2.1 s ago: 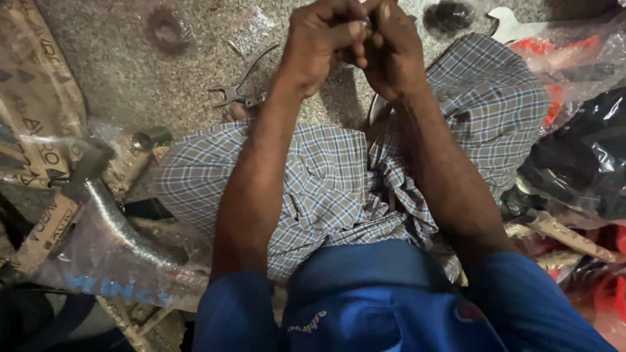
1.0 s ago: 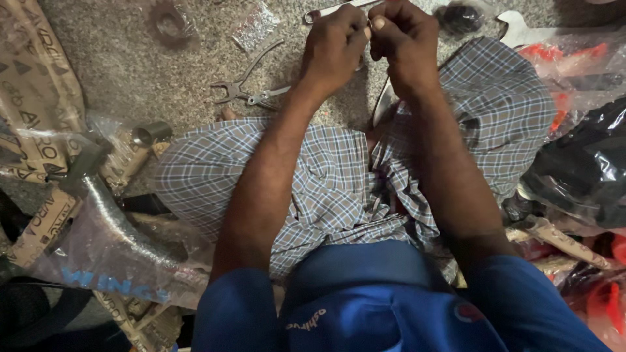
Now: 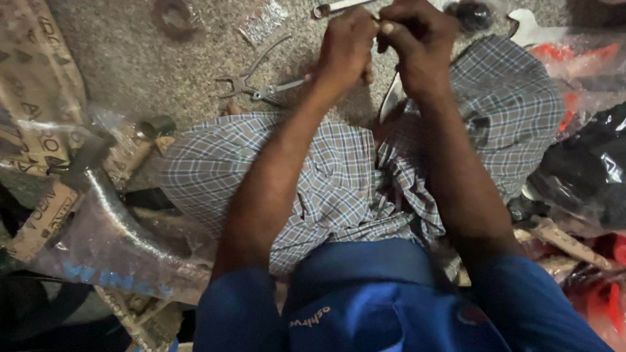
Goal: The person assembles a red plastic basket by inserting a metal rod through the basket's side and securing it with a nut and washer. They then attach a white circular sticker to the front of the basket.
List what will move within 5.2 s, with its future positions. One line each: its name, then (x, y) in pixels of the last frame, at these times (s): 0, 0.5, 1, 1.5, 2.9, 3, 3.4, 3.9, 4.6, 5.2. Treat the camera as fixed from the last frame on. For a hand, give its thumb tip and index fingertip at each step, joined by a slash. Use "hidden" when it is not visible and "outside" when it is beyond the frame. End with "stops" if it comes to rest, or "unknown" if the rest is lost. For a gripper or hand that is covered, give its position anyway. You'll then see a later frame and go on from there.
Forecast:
small metal bolt with nut: (378, 21) (388, 9) (387, 7) (391, 9) (378, 11) (383, 10) hidden hidden hidden (376, 26)
left hand: (373, 23)/(370, 40) (384, 11)/(387, 6) (384, 10)/(387, 11) (386, 6)/(391, 10) (374, 4)/(367, 27) (374, 6)/(369, 20) (371, 20)/(362, 41) (381, 10)/(374, 21) outside/(376, 19) (373, 6)/(373, 11)
right hand: (383, 24)/(385, 19) (398, 3)/(393, 6) outside/(393, 5) outside/(398, 20) (387, 17)/(386, 14) (387, 15)/(387, 13) (393, 29)/(393, 30) (390, 18)/(395, 10) (382, 21)/(387, 17) (382, 14)/(385, 12)

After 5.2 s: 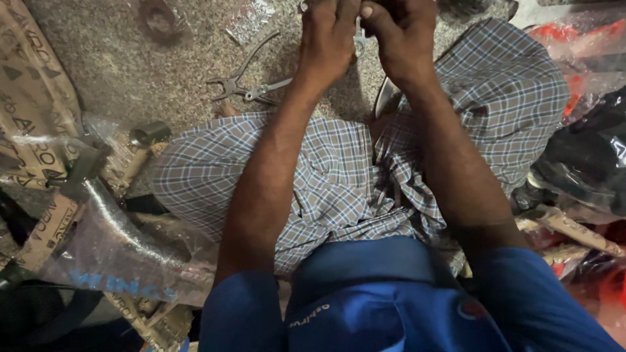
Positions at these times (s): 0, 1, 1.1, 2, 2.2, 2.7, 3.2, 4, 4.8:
small metal bolt with nut: (358, 20) (359, 3) (357, 3) (376, 8) (378, 12) (382, 11) (377, 10) (372, 17) (371, 16)
left hand: outside/(355, 4) (358, 8)/outside (360, 7)/outside (365, 5)/(371, 0) (368, 11)/(371, 5) (371, 13)/(376, 4) (369, 9)/(373, 2) (366, 13)/(373, 6) (365, 17)/(370, 8)
right hand: (363, 7)/(366, 5) outside/(374, 2) outside/(372, 5) outside (377, 3)/(375, 12) outside/(378, 9) (387, 0)/(373, 7) (386, 2)/(372, 7) (381, 24)/(374, 7)

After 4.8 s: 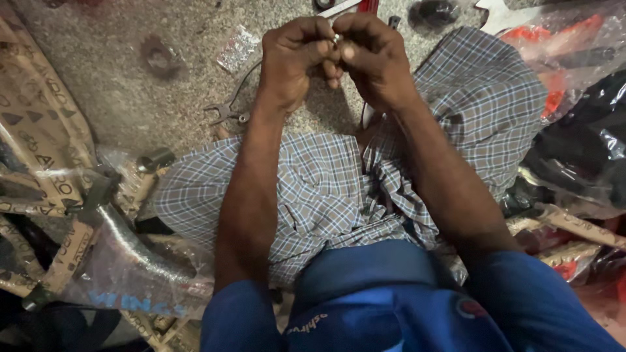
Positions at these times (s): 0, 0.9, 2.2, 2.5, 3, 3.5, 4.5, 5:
small metal bolt with nut: (336, 40) (339, 41) (328, 26) (326, 31) (322, 39) (319, 45) (336, 28) (336, 28)
left hand: (332, 41)/(335, 33) (331, 37)/(337, 31) (326, 30)/(327, 27) (287, 36)/(288, 35) (297, 54)/(304, 44) (319, 42)/(314, 37) (333, 33)/(335, 23) (334, 33)/(337, 25)
right hand: (345, 46)/(338, 31) (351, 36)/(328, 31) (344, 26)/(337, 33) (322, 43)/(319, 37) (362, 25)/(353, 7) (321, 45)/(320, 34) (349, 25)/(333, 23) (346, 31)/(332, 28)

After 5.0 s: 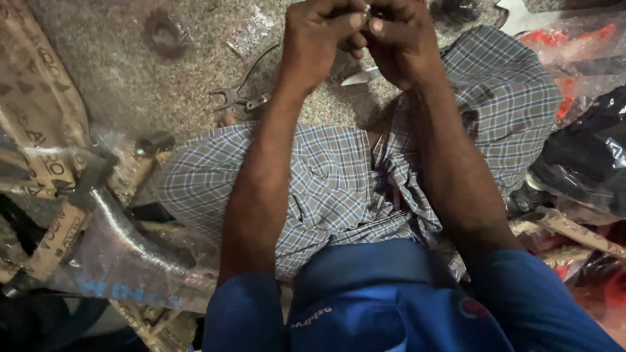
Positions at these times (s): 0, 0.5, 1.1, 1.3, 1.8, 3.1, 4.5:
left hand: (362, 18)/(366, 11) (365, 20)/(368, 14) (363, 21)/(366, 13) (357, 12)/(359, 10) (332, 71)/(338, 58) (353, 15)/(354, 26) (367, 26)/(370, 16)
right hand: (379, 16)/(364, 13) outside/(372, 16) outside/(371, 15) (373, 9)/(368, 16) (345, 31)/(349, 24) (361, 22)/(360, 10) (379, 1)/(372, 12)

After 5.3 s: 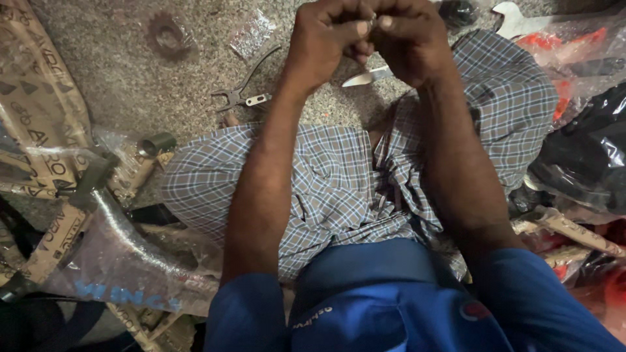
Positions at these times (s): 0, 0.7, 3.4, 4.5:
left hand: (369, 23)/(374, 16) (367, 23)/(370, 18) outside/(314, 3) (326, 104)/(321, 70)
right hand: (385, 13)/(386, 25) (388, 4)/(372, 15) (436, 192)/(428, 166) (392, 230)/(378, 211)

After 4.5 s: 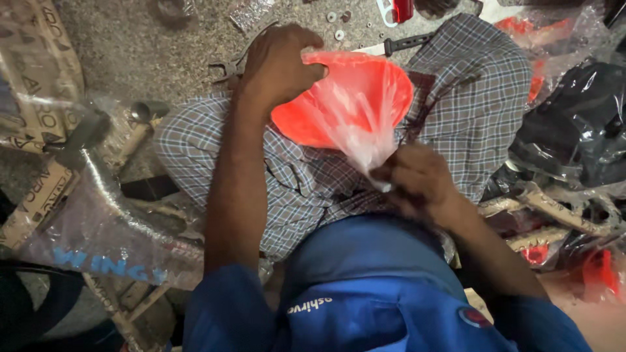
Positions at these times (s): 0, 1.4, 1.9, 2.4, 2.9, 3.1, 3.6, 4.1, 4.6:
red plastic basket: (340, 100) (355, 114) (343, 107) (334, 110) (339, 89) (339, 93) (337, 91) (338, 105) (359, 130)
clear plastic bag: (360, 132) (396, 127) (363, 157) (340, 147) (340, 136) (368, 133) (363, 120) (450, 158) (406, 135)
left hand: (327, 71)/(324, 37) (279, 112)/(277, 116) (275, 112)/(284, 97) (220, 92)/(207, 74) (319, 146)/(322, 149) (291, 149)/(287, 162) (367, 184)/(361, 185) (256, 128)/(231, 93) (218, 151)/(214, 155)
right hand: (388, 194)/(376, 172) (480, 155)/(481, 141) (476, 212)/(449, 146) (391, 185)/(402, 187) (385, 166)/(404, 156) (491, 86)/(514, 90) (338, 147)/(318, 124) (380, 150)/(363, 123) (476, 142)/(478, 105)

